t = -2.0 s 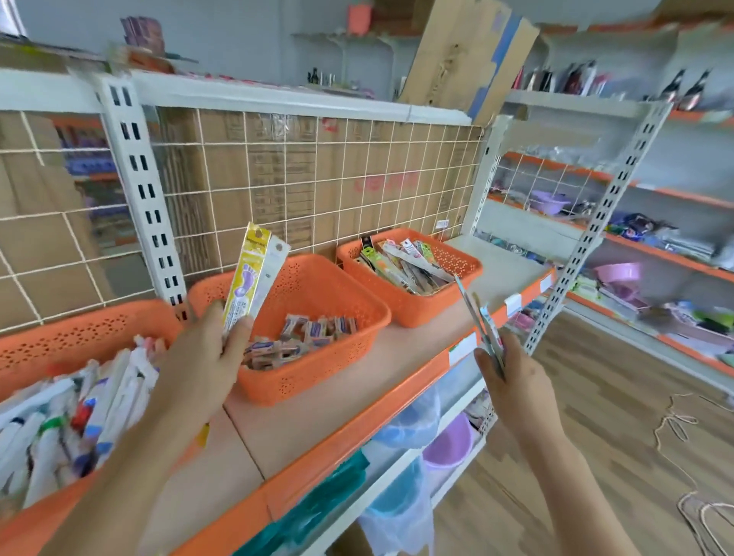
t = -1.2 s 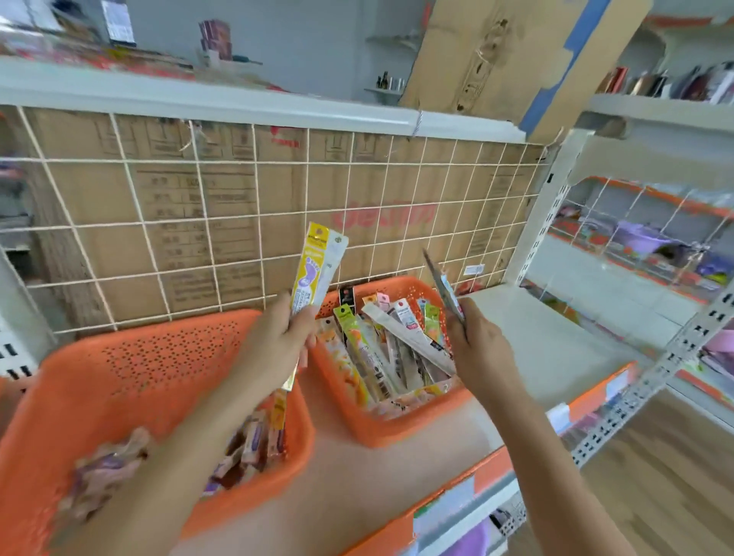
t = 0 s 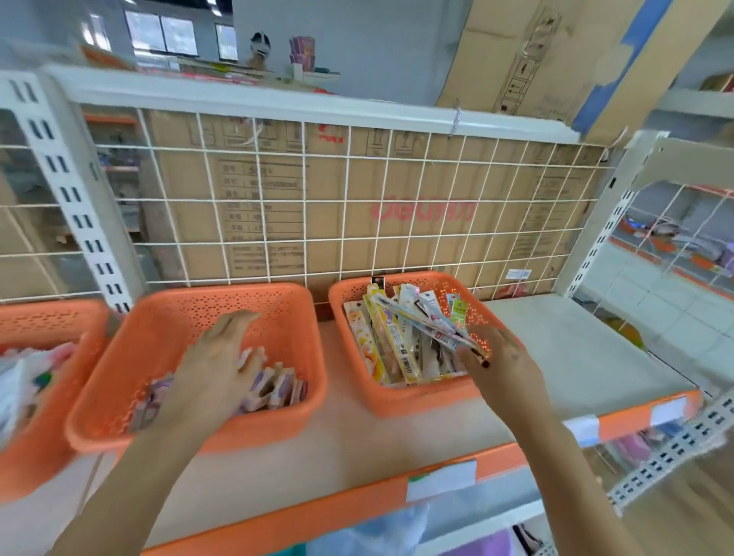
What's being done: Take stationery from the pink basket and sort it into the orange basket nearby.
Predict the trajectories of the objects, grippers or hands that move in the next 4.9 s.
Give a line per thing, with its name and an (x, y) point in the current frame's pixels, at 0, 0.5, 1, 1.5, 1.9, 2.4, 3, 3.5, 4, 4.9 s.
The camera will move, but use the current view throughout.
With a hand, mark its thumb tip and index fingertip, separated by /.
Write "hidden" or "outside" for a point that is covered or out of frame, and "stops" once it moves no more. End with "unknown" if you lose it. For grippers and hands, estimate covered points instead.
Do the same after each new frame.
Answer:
left hand: (256, 352)/(257, 318) outside outside unknown
right hand: (461, 345)/(471, 329) (334, 485)/(359, 449) (17, 538)/(61, 486) outside outside outside outside outside outside outside

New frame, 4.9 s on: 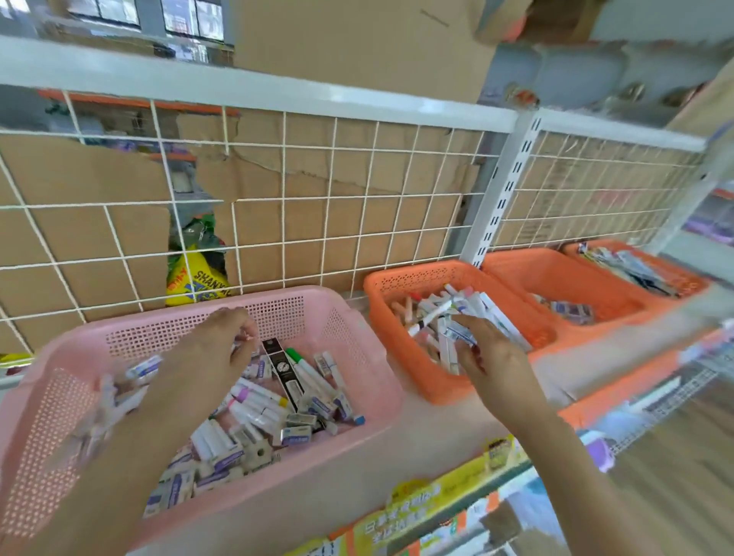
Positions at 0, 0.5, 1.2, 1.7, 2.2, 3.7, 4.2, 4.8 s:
small white and blue eraser: (461, 332) (607, 343) (611, 297) hidden hidden hidden hidden hidden
small white and blue eraser: (242, 339) (365, 310) (568, 294) hidden hidden hidden hidden hidden
white markers with yellow and green bands: hidden hidden hidden hidden hidden (214, 404) (202, 405) (177, 367)
white markers with purple and pink bands: (262, 407) hidden hidden hidden hidden (246, 395) (262, 385) (328, 317)
left hand: (252, 340)/(254, 337) (379, 310)/(381, 307) (575, 291)/(579, 293) (551, 287)/(549, 269) (436, 316)/(413, 300) (229, 412)/(181, 400) (224, 405)/(207, 424) (189, 336)/(186, 354)
right hand: (457, 343)/(451, 322) (608, 349)/(595, 328) (612, 300)/(606, 290) (623, 294)/(610, 286) (545, 291)/(538, 279) (258, 404)/(272, 392) (249, 383)/(265, 386) (300, 289)/(312, 294)

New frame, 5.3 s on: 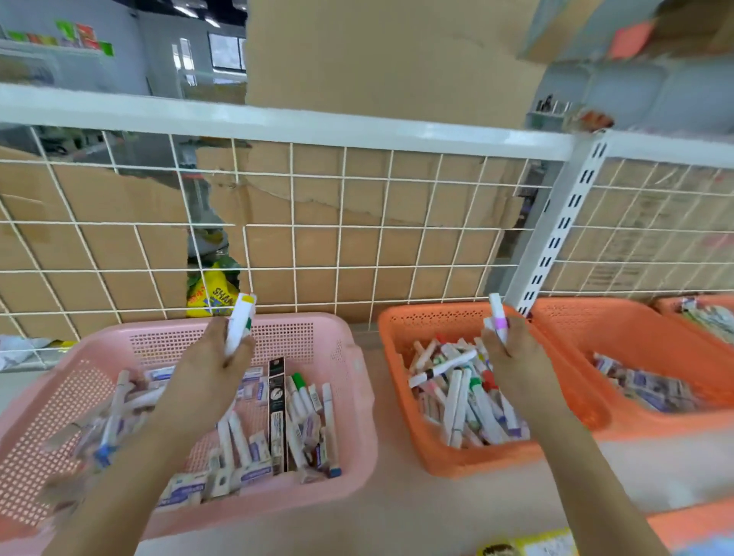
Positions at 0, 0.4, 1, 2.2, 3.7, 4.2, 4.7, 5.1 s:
white markers with yellow and green bands: (236, 342) (417, 333) (467, 401) stops
white markers with purple and pink bands: (505, 344) (539, 344) (540, 383) stops
white markers with green and blue caps: (307, 408) (307, 408) (307, 408) (307, 408) (289, 413) (294, 405) (313, 353) (415, 367)
small white and blue eraser: hidden hidden hidden hidden hidden (209, 385) (189, 364) (202, 352)
left hand: (248, 333)/(235, 346) (426, 320)/(421, 327) (449, 354)/(448, 321) (151, 394)/(166, 362) (218, 413)/(229, 381) (209, 389)/(218, 379) (197, 364)/(205, 356) (212, 350)/(221, 341)
right hand: (486, 324)/(493, 325) (523, 329)/(527, 318) (527, 345)/(527, 317) (289, 377)/(281, 352) (269, 422)/(281, 410) (268, 388)/(279, 375) (295, 323)/(301, 330) (397, 327)/(405, 329)

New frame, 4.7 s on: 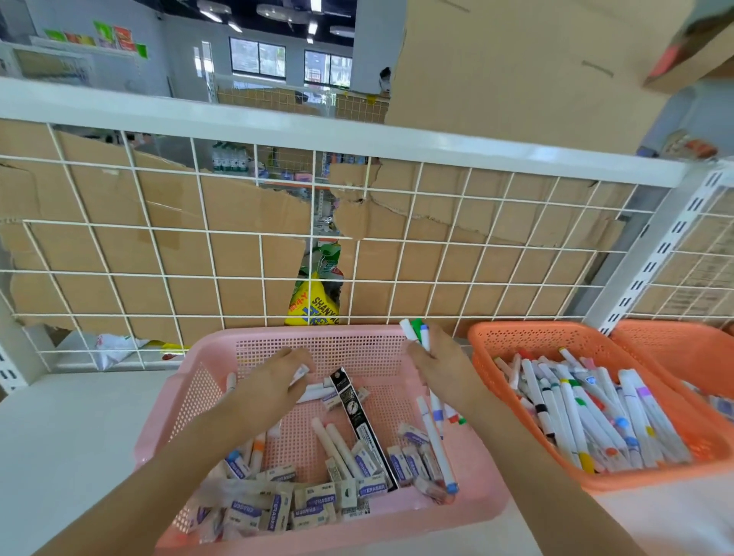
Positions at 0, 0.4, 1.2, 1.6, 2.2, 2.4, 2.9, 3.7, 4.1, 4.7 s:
white markers with green and blue caps: (429, 369) (541, 389) (604, 369) (619, 386) hidden hidden hidden hidden hidden hidden
small white and blue eraser: (299, 374) (326, 364) (413, 344) (477, 360) (691, 359) outside outside hidden hidden hidden
left hand: (306, 374)/(312, 366) (333, 361)/(339, 353) (413, 346)/(413, 336) (475, 367)/(472, 353) (696, 355)/(684, 343) outside outside/(732, 343) (414, 422)/(409, 382) (283, 466)/(270, 422) (265, 415)/(255, 383)
right hand: (405, 337)/(412, 345) (518, 348)/(522, 350) (585, 348)/(586, 336) (633, 352)/(627, 327) outside outside outside (622, 360)/(618, 340) (491, 366)/(482, 337) (338, 435)/(337, 439)

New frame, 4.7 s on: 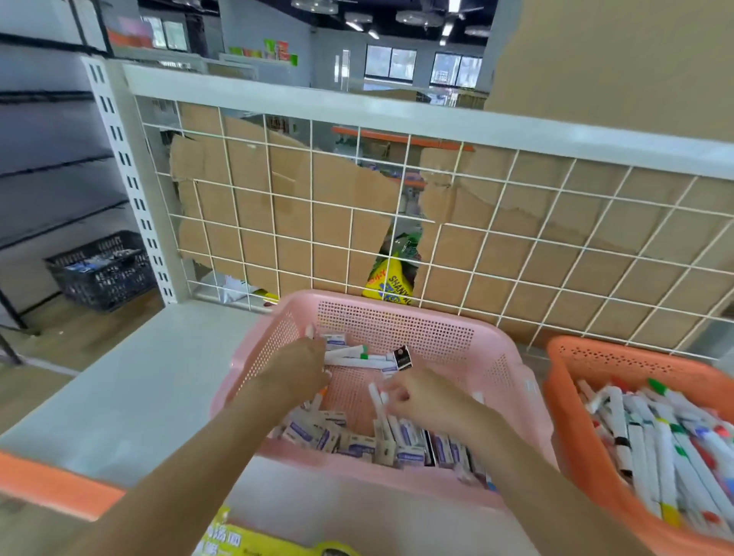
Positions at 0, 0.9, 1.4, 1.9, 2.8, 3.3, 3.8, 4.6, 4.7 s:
white markers with green bands: (350, 358) (363, 362) (366, 363) (369, 314) (433, 311) (585, 338) (686, 426) hidden hidden
white markers with pink tips: (382, 413) (385, 406) (406, 383) (433, 329) (722, 393) outside outside hidden hidden
left hand: (330, 365)/(327, 338) (344, 367)/(348, 342) (348, 358)/(355, 342) (370, 320)/(360, 311) (419, 330)/(408, 330) (565, 357)/(571, 351) (668, 436)/(659, 381) (419, 392)/(419, 359) (395, 379)/(394, 350)
right hand: (387, 399)/(387, 404) (374, 399)/(387, 408) (396, 361)/(401, 371) (424, 333)/(432, 336) (712, 397)/(731, 385) outside outside (641, 393)/(635, 376) (603, 383)/(599, 366)

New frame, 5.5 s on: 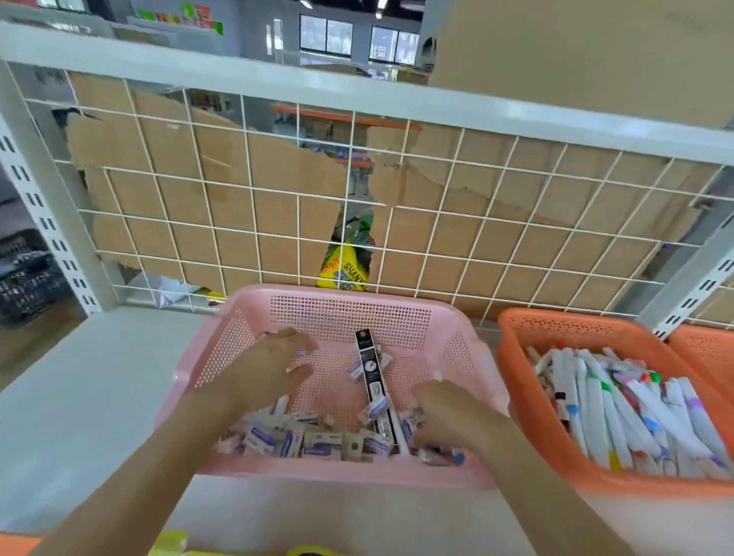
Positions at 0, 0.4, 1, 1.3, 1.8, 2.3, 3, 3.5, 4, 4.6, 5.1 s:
handful of white and blue erasers: hidden hidden (327, 428) (326, 428) (329, 424) (337, 359) (462, 342) (652, 355) outside hidden hidden
handful of white and blue erasers: hidden (404, 426) (405, 418) (398, 410) (400, 397) (489, 357) outside outside outside hidden hidden
left hand: (320, 362)/(319, 343) (343, 427)/(350, 411) (328, 455)/(344, 415) (328, 438)/(345, 402) (337, 427)/(352, 403) (347, 371)/(339, 358) (469, 355)/(466, 339) (667, 364)/(655, 347) outside (687, 378)/(640, 355) (441, 398)/(443, 357)
right hand: (410, 443)/(421, 411) (402, 447)/(407, 410) (403, 427)/(400, 406) (391, 423)/(394, 401) (389, 409)/(395, 391) (476, 360)/(475, 341) outside outside outside outside (663, 383)/(665, 361)

